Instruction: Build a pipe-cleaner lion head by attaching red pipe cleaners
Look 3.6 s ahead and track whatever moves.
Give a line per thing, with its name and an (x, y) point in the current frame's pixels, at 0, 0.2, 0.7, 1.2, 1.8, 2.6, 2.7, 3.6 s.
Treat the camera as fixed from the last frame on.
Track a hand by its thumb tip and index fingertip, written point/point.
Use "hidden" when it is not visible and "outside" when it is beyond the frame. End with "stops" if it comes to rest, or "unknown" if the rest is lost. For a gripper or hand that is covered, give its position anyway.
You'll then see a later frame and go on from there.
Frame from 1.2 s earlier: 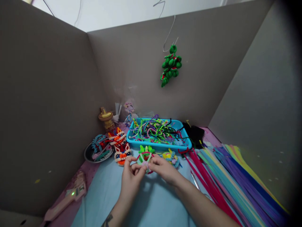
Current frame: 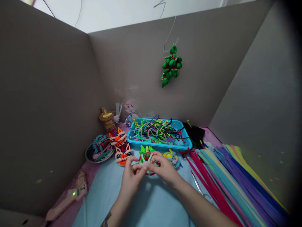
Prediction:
left hand: (147, 166)/(138, 162) (147, 164)/(137, 161) (146, 165)/(139, 158) (146, 166)/(147, 166) (135, 158)/(135, 157) (147, 165)/(142, 161) (148, 165)/(142, 162) (146, 165)/(139, 164)
right hand: (146, 165)/(152, 167) (151, 163)/(151, 160) (153, 164)/(153, 166) (153, 161)/(154, 165) (152, 160)/(154, 164) (152, 160)/(153, 163) (150, 163)/(151, 166) (149, 164)/(150, 168)

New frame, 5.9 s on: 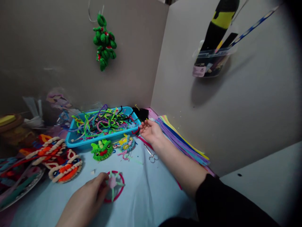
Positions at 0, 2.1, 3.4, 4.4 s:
red pipe-cleaner ring with mint spokes and pink center: (113, 185) (109, 182) (110, 178) (97, 127)
light pink pipe cleaner: hidden hidden (108, 145) (110, 129)
left hand: (106, 185)/(108, 185) (103, 185)/(108, 181) (106, 177)/(109, 168) (98, 134)/(97, 130)

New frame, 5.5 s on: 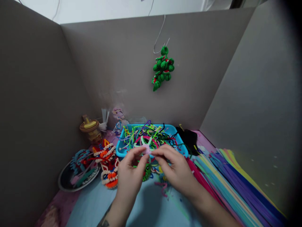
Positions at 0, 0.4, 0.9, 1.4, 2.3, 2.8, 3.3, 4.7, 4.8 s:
left hand: (147, 155)/(146, 149) (148, 157)/(150, 154) (149, 158)/(152, 154) (149, 159)/(151, 158) (155, 160)/(152, 158) (153, 159)/(149, 155) (152, 158)/(151, 151) (153, 163)/(155, 149) (153, 163)/(156, 149)
right hand: (157, 156)/(151, 156) (155, 157)/(153, 159) (157, 156)/(154, 161) (156, 155)/(154, 160) (159, 156)/(157, 162) (157, 156)/(155, 161) (158, 155)/(156, 156) (157, 153)/(158, 160) (157, 153)/(158, 160)

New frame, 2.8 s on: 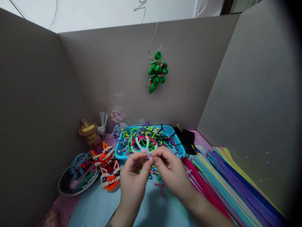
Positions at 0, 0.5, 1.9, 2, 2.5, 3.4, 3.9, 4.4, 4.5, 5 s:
red pipe-cleaner ring with mint spokes and pink center: (144, 148) (147, 149) (147, 147) (147, 147) (149, 148) (145, 146) (146, 145) (144, 150) (143, 150) (146, 158)
left hand: (150, 160)/(146, 156) (149, 159)/(149, 152) (150, 163)/(151, 150) (150, 164)/(152, 150) (151, 166)/(154, 152) (144, 165)/(151, 152) (143, 165)/(152, 153) (147, 160)/(142, 160) (146, 158)/(139, 159) (144, 162)/(140, 159)
right hand: (154, 156)/(152, 161) (155, 155)/(152, 157) (154, 154)/(155, 160) (153, 154)/(155, 161) (156, 152)/(159, 162) (154, 157)/(154, 161) (152, 157)/(154, 162) (152, 157)/(152, 163) stops

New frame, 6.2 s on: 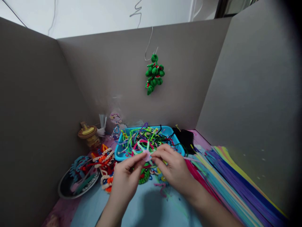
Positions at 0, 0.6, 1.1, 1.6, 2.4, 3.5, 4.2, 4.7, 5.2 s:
red pipe-cleaner ring with mint spokes and pink center: (145, 152) (132, 148) (127, 149) (145, 160) (146, 159) (141, 150) (146, 152) stops
light pink pipe cleaner: (182, 158) (155, 151) (153, 142) (164, 153) (174, 161) (134, 181) (147, 195) (155, 196) (147, 192)
left hand: (144, 161)/(147, 154) (135, 154)/(132, 149) (128, 154)/(128, 150) (142, 162)/(143, 158) (143, 164)/(145, 160) (140, 154)/(139, 150) (149, 162)/(150, 158) (149, 164)/(152, 161) (146, 160)/(148, 156)
right hand: (154, 157)/(151, 160) (161, 150)/(157, 151) (176, 140)/(174, 141) (175, 144)/(175, 142) (154, 165)/(156, 163) (150, 181)/(141, 183) (156, 155)/(155, 156) (154, 156)/(154, 159) (157, 156)/(154, 157)

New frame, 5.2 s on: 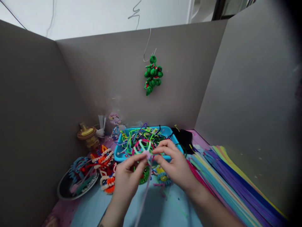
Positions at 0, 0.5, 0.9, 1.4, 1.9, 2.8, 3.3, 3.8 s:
red pipe-cleaner ring with mint spokes and pink center: (145, 152) (138, 150) (148, 156) (147, 159) (145, 153) (147, 152) (147, 155) (147, 155)
light pink pipe cleaner: (146, 192) (139, 190) (168, 139) (146, 139) (141, 133) (141, 129) (128, 147) (126, 151)
left hand: (146, 161)/(147, 156) (139, 155)/(139, 152) (149, 162)/(150, 160) (147, 161)/(146, 159) (146, 163)/(149, 160) (146, 160)/(141, 160) (148, 158)/(138, 158) (148, 161)/(139, 156)
right hand: (156, 157)/(152, 158) (147, 175)/(142, 181) (161, 146)/(162, 150) (152, 159)/(150, 162) (150, 155)/(153, 159) (150, 158)/(149, 159) (150, 161)/(152, 164) (151, 162)/(151, 164)

